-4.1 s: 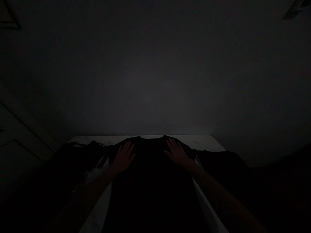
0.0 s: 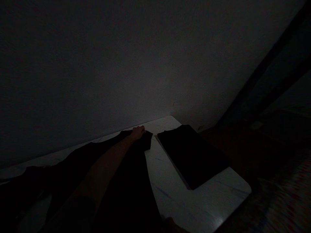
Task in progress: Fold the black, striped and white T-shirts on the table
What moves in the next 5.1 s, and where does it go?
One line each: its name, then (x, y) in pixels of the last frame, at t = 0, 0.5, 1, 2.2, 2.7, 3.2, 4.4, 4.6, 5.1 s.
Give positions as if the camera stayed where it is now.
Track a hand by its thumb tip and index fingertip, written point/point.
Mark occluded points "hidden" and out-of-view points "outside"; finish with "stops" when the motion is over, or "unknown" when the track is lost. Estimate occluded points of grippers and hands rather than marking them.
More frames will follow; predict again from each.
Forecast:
plain black T-shirt: (109, 184) (112, 184) (109, 183) (104, 196) (104, 200) (108, 199) (111, 181) (112, 179) (113, 182)
left hand: (145, 132)/(144, 132) (147, 131)/(145, 130) (149, 131)/(147, 131) (149, 145)/(151, 143) (150, 165)/(151, 159) (151, 168)/(153, 159) (142, 142)/(139, 134) (140, 137)/(139, 133) (144, 141)/(142, 133)

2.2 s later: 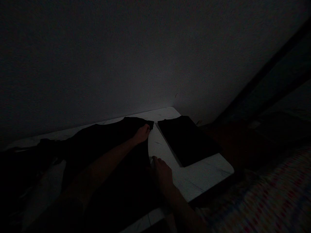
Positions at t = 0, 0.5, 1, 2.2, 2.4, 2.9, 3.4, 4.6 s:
plain black T-shirt: (108, 167) (107, 170) (111, 170) (113, 158) (114, 156) (115, 159) (118, 159) (115, 154)
left hand: (149, 130)/(150, 129) (148, 146)/(150, 142) (149, 148)/(152, 141) (142, 127)/(140, 120) (141, 123)/(140, 120) (144, 127)/(143, 119) (144, 125)/(143, 119) (110, 135)/(111, 129)
right hand: (150, 167)/(152, 161) (162, 197)/(160, 200) (160, 200)/(158, 194) (153, 120)/(154, 118) (152, 122)/(154, 119) (145, 122)/(145, 118) (142, 135)/(146, 126) (114, 133)/(114, 127)

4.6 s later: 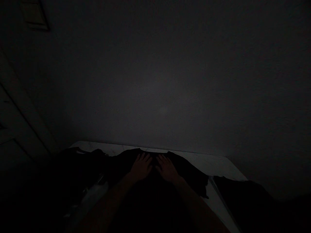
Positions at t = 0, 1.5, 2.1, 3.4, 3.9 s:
plain black T-shirt: (153, 197) (149, 201) (149, 204) (154, 206) (153, 223)
left hand: (152, 166)/(152, 158) (109, 156)/(112, 151) (113, 161)/(117, 162) (109, 164)/(111, 153) (111, 210)/(121, 201)
right hand: (156, 166)/(156, 157) (120, 165)/(121, 156) (121, 165)/(121, 158) (119, 165)/(121, 157) (117, 166)/(122, 155)

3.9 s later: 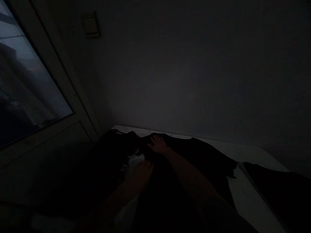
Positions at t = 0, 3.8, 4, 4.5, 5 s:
plain black T-shirt: (182, 184) (194, 204) (192, 204) (196, 205) (194, 204)
left hand: (149, 171)/(155, 167) outside outside outside outside
right hand: (148, 144)/(151, 137) (172, 146)/(174, 144) (170, 148)/(173, 143) (174, 141)/(172, 134) (175, 148)/(174, 141)

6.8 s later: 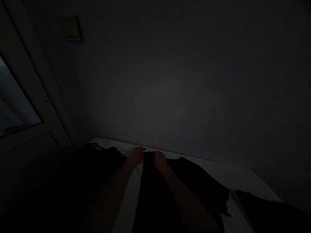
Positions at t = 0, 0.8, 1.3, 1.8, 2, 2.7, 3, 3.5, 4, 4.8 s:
plain black T-shirt: (174, 201) (172, 192) (172, 192) (172, 191) (172, 193) (172, 199) (171, 204) (171, 207) (172, 207) (173, 211)
left hand: (142, 154)/(146, 151) (147, 151)/(149, 151) (147, 153)/(150, 150) (147, 150)/(150, 147) (152, 156)/(153, 155) (160, 161)/(154, 152) unknown
right hand: (152, 157)/(152, 155) (156, 154)/(156, 154) (158, 163)/(159, 161) (163, 165)/(164, 163) (163, 165)/(165, 163) (163, 167)/(163, 159) (165, 168)/(167, 161) (167, 164)/(167, 158) (163, 169)/(167, 159) (158, 188)/(158, 174)

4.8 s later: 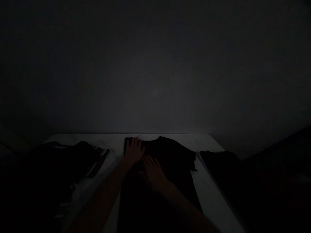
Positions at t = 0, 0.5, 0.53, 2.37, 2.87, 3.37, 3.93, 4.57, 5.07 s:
plain black T-shirt: (155, 184) (154, 188) (155, 189) (156, 212) (155, 218) (146, 209) (163, 232) stops
left hand: (143, 146)/(140, 139) (149, 151)/(146, 143) (150, 152)/(147, 144) (164, 140)/(166, 141) (154, 144)/(151, 140) (152, 143)/(150, 141) (145, 186)/(145, 173) outside outside/(158, 216)
right hand: (141, 171)/(139, 158) (190, 156)/(191, 153) (191, 154)/(192, 152) outside outside unknown

